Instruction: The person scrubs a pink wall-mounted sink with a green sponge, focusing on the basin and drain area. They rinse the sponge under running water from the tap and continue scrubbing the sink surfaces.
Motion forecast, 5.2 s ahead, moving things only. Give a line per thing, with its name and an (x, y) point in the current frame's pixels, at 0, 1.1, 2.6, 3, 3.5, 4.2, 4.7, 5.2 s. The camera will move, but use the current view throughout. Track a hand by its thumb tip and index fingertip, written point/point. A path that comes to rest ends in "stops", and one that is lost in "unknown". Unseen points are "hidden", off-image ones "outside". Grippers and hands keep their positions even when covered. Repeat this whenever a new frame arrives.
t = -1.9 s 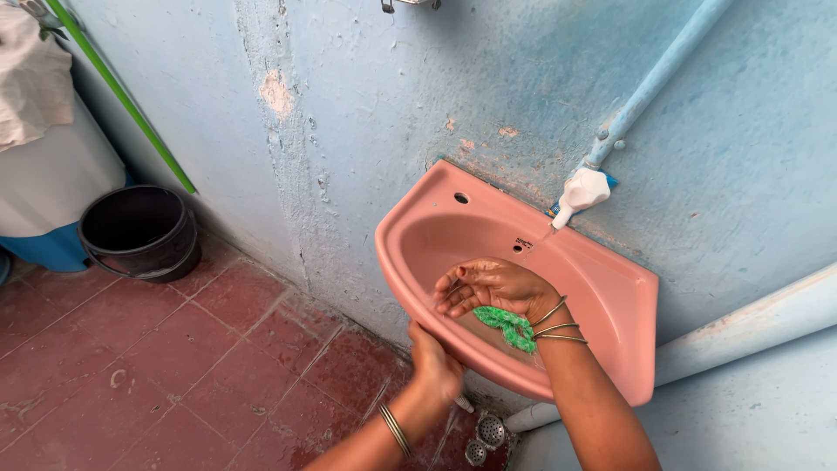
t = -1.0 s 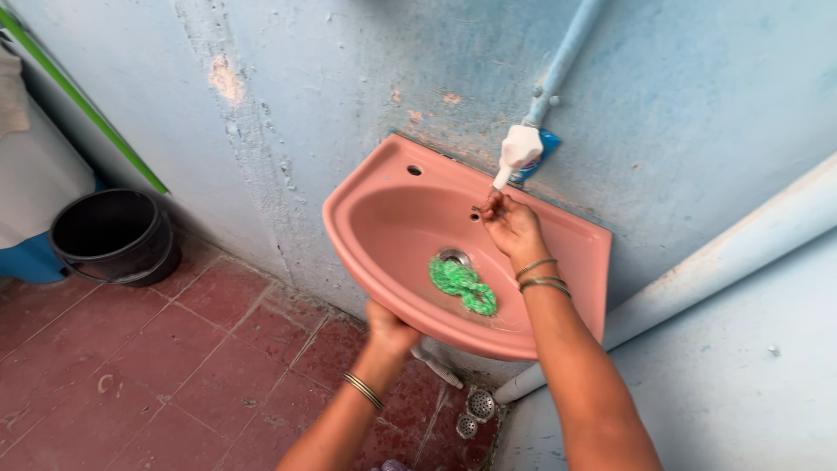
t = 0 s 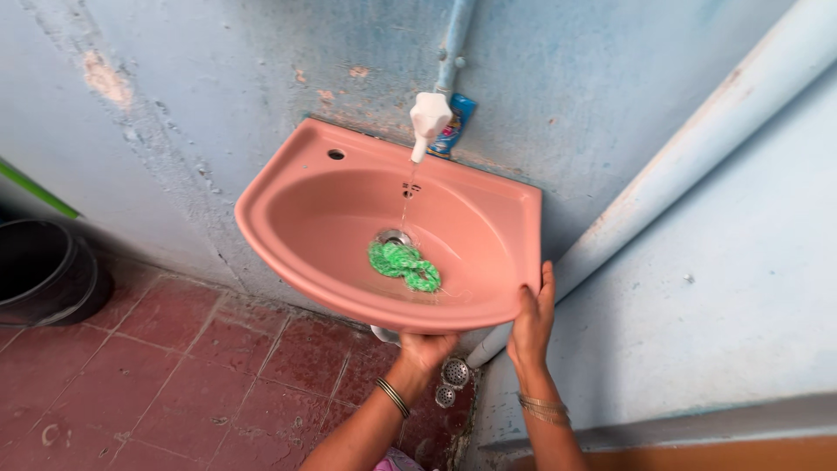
white plastic tap knob: (430, 113) (430, 113) (430, 113) (404, 113) (412, 125) (418, 115) stops
left hand: (419, 300)/(449, 297) (428, 198)/(433, 203) (414, 209)/(415, 198) (420, 203)/(417, 198) (420, 206)/(419, 202) (403, 190)/(394, 182) (335, 143)/(338, 137) (332, 240)/(349, 213)
right hand: (526, 286)/(543, 263) (460, 290)/(435, 280) (488, 98)/(473, 101) (407, 72)/(408, 82) (399, 123)/(401, 122) (427, 205)/(417, 215) (361, 145)/(346, 146) (430, 176)/(420, 173)

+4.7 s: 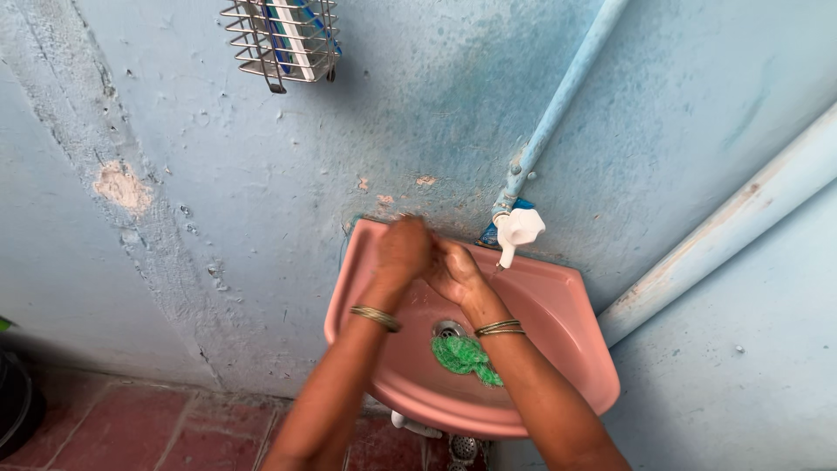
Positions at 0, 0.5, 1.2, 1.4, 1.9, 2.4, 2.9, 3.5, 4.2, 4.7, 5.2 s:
green mesh scrubbing sponge: (464, 357) (464, 357) (464, 357) (464, 357) (464, 357) (464, 357) (464, 357) (464, 357) (464, 357) (438, 336) (430, 344)
left hand: (424, 239)/(421, 232) (437, 337)/(438, 305) (510, 283)/(502, 278) (505, 285)/(507, 279) (470, 266)/(466, 264) (495, 291)/(495, 285) (493, 287)/(496, 278) (516, 291)/(513, 259) (501, 282)/(504, 265) (496, 278)/(504, 266) (491, 282)/(500, 270)
right hand: (435, 236)/(419, 237) (491, 256)/(483, 255) (564, 324)/(587, 298) (549, 311)/(581, 285) (491, 274)/(480, 279) (565, 262)/(559, 254) (542, 345)/(577, 308) (391, 271)/(390, 234) (525, 378)/(509, 363) (454, 343)/(450, 327) (456, 364)/(410, 341)

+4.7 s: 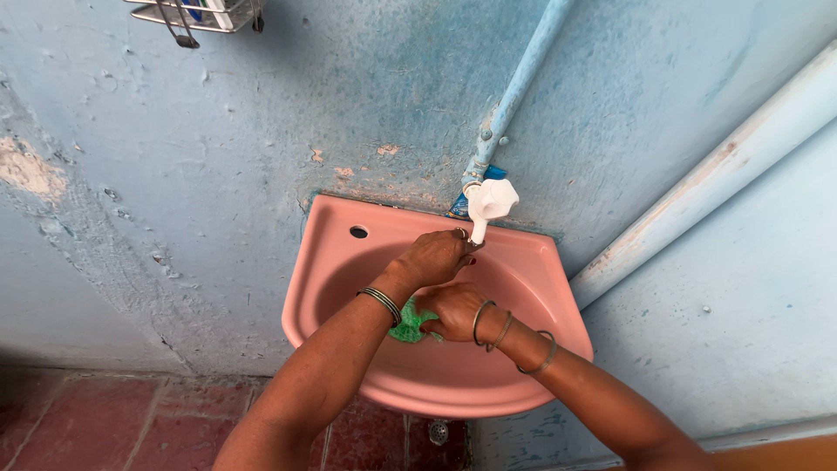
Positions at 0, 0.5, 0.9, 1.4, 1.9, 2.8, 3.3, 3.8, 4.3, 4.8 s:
green mesh scrubbing sponge: (413, 323) (405, 332) (412, 327) (434, 312) (424, 319) (449, 338) (449, 327) (431, 304) (456, 322) (457, 338)
left hand: (470, 261)/(478, 247) (465, 264)/(474, 251) (467, 269)/(476, 255) (469, 272)/(476, 263) (467, 270)/(473, 259) (463, 269)/(464, 263) (461, 273)/(458, 264) (459, 270)/(456, 265) (460, 274)/(454, 272) (459, 272)/(458, 266)
right hand: (430, 331)/(425, 313) (433, 352)/(383, 332) (437, 345)/(391, 332) (448, 326)/(424, 297) (440, 330)/(412, 307) (452, 341)/(420, 326) (448, 309)/(449, 299) (450, 308)/(427, 309) (456, 302)/(440, 298) (449, 310)/(450, 312)

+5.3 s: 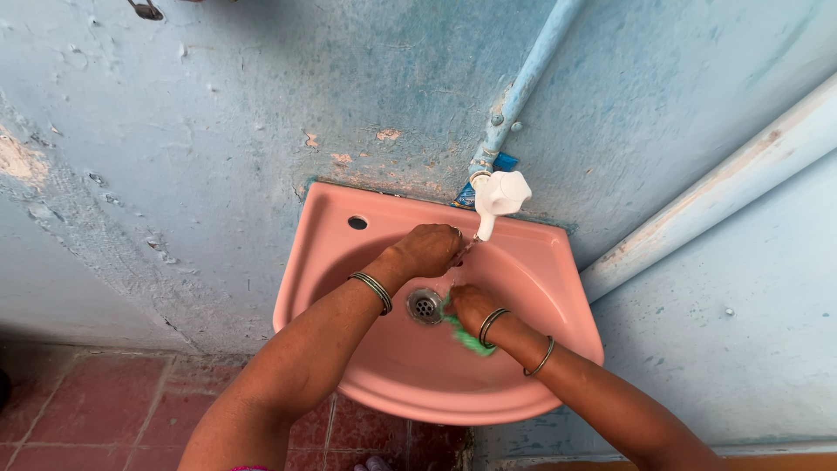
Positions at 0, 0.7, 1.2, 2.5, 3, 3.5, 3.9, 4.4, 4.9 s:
green mesh scrubbing sponge: (464, 332) (457, 304) (457, 316) (442, 333) (510, 318) (428, 315) (428, 315) (427, 317) (505, 313)
left hand: (457, 262)/(451, 257) (458, 266)/(457, 256) (457, 268)/(459, 259) (482, 273)/(468, 259) (468, 264)/(465, 257) (461, 191)/(465, 170) (526, 214)/(516, 163) (510, 209)/(495, 163) (444, 179)/(448, 143)
right hand: (451, 311)/(455, 306) (471, 319)/(449, 293) (465, 321)/(450, 305) (445, 328)/(439, 298) (487, 349)/(483, 333) (453, 269)/(444, 266) (461, 273)/(449, 268) (453, 318)/(419, 303) (476, 333)/(472, 322)

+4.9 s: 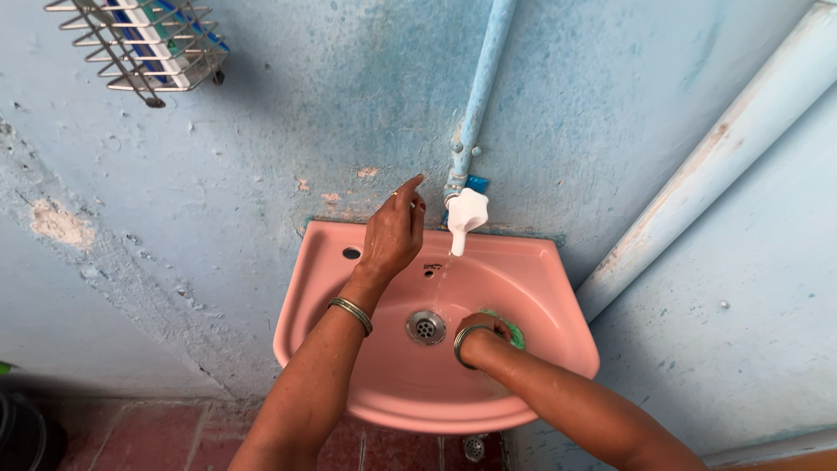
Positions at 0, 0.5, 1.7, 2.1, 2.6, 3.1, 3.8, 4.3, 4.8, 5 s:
green mesh scrubbing sponge: (507, 331) (447, 320) (438, 347) (455, 340) (458, 338) (461, 352) (463, 341) (475, 350) (482, 367) (474, 344)
left hand: (421, 207)/(419, 175) (448, 238)/(445, 215) (460, 281)/(460, 277) stops
right hand: (479, 353)/(475, 342) (461, 336)/(443, 314) (427, 352)/(426, 336) (446, 332)/(456, 318) (457, 347)/(447, 326) (457, 331)/(453, 329) (454, 322)/(458, 321) (453, 328)/(455, 324) (454, 339)/(459, 337) (455, 319)/(460, 322)

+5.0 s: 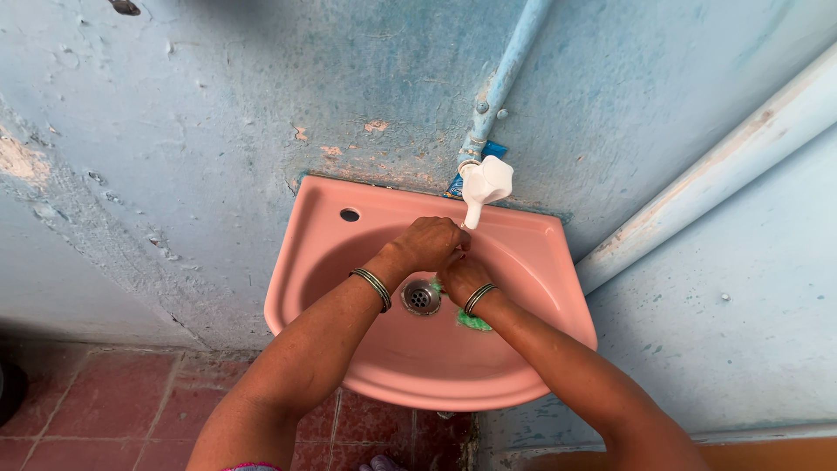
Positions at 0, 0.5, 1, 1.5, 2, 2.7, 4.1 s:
green mesh scrubbing sponge: (467, 315) (476, 333) (476, 328) (463, 336) (470, 329) (466, 311) (464, 310)
left hand: (458, 256)/(461, 251) (457, 254)/(459, 250) (458, 259)/(458, 254) (457, 256)/(458, 252) (420, 260)/(428, 256) (427, 304)/(433, 294) (425, 303)/(422, 302)
right hand: (450, 289)/(455, 292) (448, 302)/(451, 299) (443, 312)/(450, 311) (434, 314)/(435, 315) (435, 311)/(438, 311) (465, 275)/(467, 276) (466, 274)/(467, 274)

